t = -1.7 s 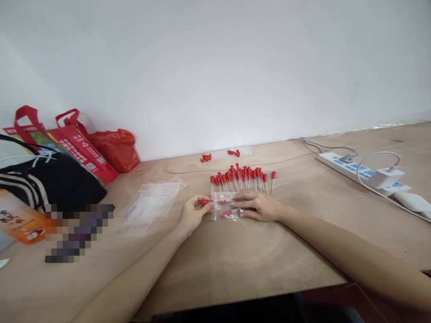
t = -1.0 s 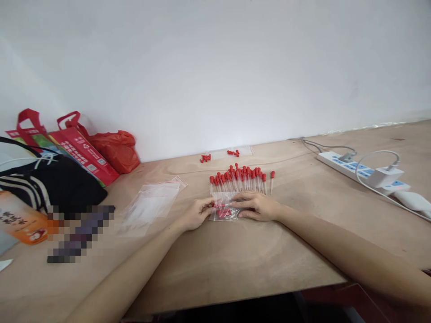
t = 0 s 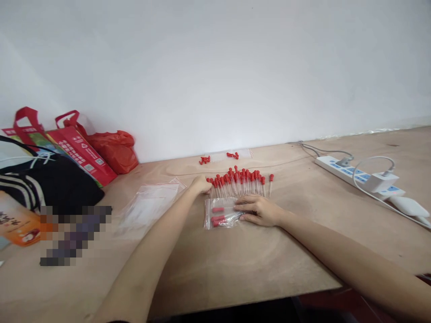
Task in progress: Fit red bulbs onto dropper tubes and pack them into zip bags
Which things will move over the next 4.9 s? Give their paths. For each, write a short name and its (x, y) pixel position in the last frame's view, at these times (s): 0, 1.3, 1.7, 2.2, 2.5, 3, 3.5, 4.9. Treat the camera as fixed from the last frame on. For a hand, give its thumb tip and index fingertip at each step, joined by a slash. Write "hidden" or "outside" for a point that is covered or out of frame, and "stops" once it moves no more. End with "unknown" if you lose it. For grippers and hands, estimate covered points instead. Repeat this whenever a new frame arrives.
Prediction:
dropper with red bulb: hidden (204, 211) (215, 213) (224, 215) (227, 214) hidden hidden hidden
dropper with red bulb: hidden hidden hidden hidden (212, 189) (213, 186) (185, 196) (211, 207)

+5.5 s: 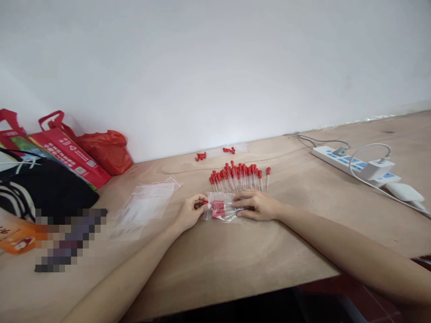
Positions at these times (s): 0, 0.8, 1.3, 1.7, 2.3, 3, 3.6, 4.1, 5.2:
clear zip bag: (225, 207) (225, 211) (226, 209) (221, 212) (202, 220) (191, 186) stops
clear zip bag: hidden hidden hidden hidden hidden hidden (149, 201) (150, 198) (166, 191)
dropper with red bulb: (213, 204) (226, 206) (228, 201) hidden hidden hidden hidden hidden hidden
left hand: (211, 205)/(210, 204) (213, 217)/(216, 213) (211, 204)/(211, 201) (207, 208)/(201, 198) (195, 216)/(189, 211) (190, 191)/(179, 188) (165, 207)/(156, 210) (154, 206)/(155, 205) (166, 189)/(170, 191)

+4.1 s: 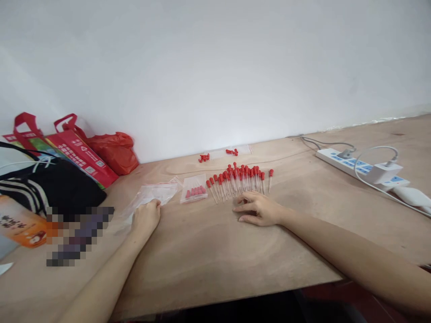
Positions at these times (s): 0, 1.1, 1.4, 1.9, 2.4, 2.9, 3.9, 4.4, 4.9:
clear zip bag: (155, 197) (170, 191) (225, 198) (242, 213) (254, 217) (253, 215) (242, 208) stops
dropper with red bulb: hidden hidden hidden hidden (211, 191) (211, 191) (212, 188) (207, 201) (232, 213)
left hand: (158, 206)/(159, 205) (170, 189)/(174, 191) (215, 196)/(215, 195) (220, 209)/(214, 201) (232, 223)/(232, 217) (234, 229)/(240, 212) (213, 181)/(209, 184) (200, 193)/(196, 191) (227, 217)/(228, 213)
right hand: (242, 223)/(234, 213) (239, 217)/(232, 206) (237, 200)/(234, 185) (243, 202)/(237, 195) (240, 220)/(233, 207) (242, 239)/(231, 198) (235, 229)/(226, 199) stops

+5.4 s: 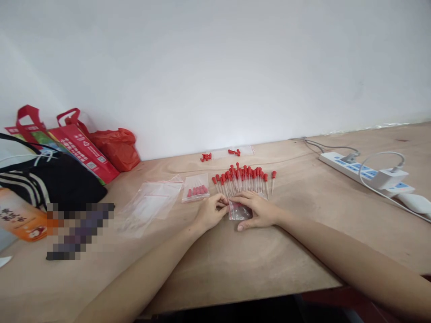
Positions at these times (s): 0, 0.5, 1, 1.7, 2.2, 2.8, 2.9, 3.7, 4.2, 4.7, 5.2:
dropper with red bulb: hidden hidden (225, 180) (206, 193) (202, 195) (227, 207) (229, 206) (239, 206) hidden hidden hidden
dropper with red bulb: hidden hidden hidden hidden hidden hidden hidden (219, 184) (221, 176) (202, 198) (200, 199)
left hand: (230, 207)/(228, 206) (216, 188)/(217, 187) (227, 175)/(225, 177) (201, 182)/(196, 179) (197, 188)/(189, 187) (222, 210)/(218, 206) (223, 210)/(222, 206) (212, 195)/(221, 187) (219, 173)/(217, 176) (198, 193)/(189, 190) (195, 194)/(187, 192)
right hand: (240, 232)/(229, 201) (244, 227)/(234, 200) (244, 228)/(233, 200) (244, 228)/(234, 201) (244, 228)/(234, 201) (244, 227)/(231, 206) (244, 227)/(231, 206) (243, 227)/(229, 210) (242, 227)/(229, 210) (242, 228)/(229, 200) (242, 228)/(229, 200)

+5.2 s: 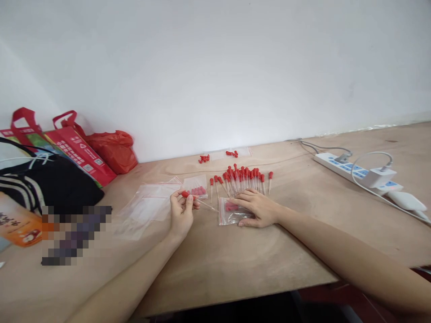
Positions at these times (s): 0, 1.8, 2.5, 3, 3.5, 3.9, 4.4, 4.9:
dropper with red bulb: (211, 188) (209, 183) (203, 200) (219, 209) (229, 210) (233, 210) hidden hidden
left hand: (194, 195)/(186, 193) (211, 177)/(211, 169) (201, 196)/(192, 191) (217, 212)/(211, 209) (219, 210)/(220, 203) (221, 211)/(217, 207) (214, 206)/(215, 207) (220, 184)/(217, 176)
right hand: (241, 228)/(227, 201) (247, 221)/(236, 196) (247, 223)/(236, 197) (247, 223)/(235, 197) (246, 225)/(234, 198) (246, 225)/(233, 198) (245, 226)/(233, 199) (242, 230)/(228, 200)

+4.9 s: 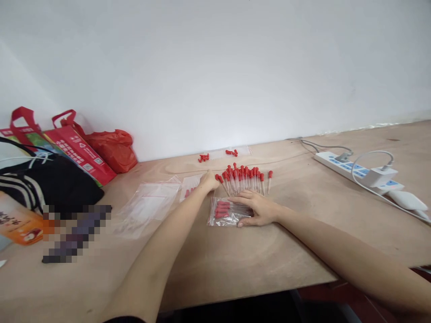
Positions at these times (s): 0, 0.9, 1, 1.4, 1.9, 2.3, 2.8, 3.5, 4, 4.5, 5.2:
clear zip bag: (231, 212) (230, 211) (230, 211) (230, 211) (231, 212) (232, 212) (231, 212) (227, 224) (195, 181) (191, 184) (191, 184)
clear zip bag: hidden hidden hidden hidden hidden hidden hidden hidden (144, 204) (149, 200) (154, 199)
dropper with red bulb: (218, 183) (192, 202) (193, 203) (201, 207) (215, 217) (220, 218) (228, 219) hidden hidden hidden hidden
left hand: (219, 183)/(216, 175) (194, 200)/(183, 186) (194, 201)/(184, 187) (201, 206)/(195, 195) (203, 216)/(205, 210) (213, 221)/(210, 215) (215, 212)/(211, 209) (224, 225)/(228, 213) (184, 187)/(181, 177) (171, 198)/(164, 191) (154, 204)/(158, 200)
right hand: (240, 229)/(227, 199) (241, 229)/(228, 200) (241, 229)/(228, 200) (241, 229)/(228, 200) (242, 229)/(228, 200) (241, 229)/(228, 201) (241, 230)/(228, 201) (241, 235)/(226, 206) (241, 215)/(230, 199) (240, 217)/(229, 201) (239, 218)/(231, 203)

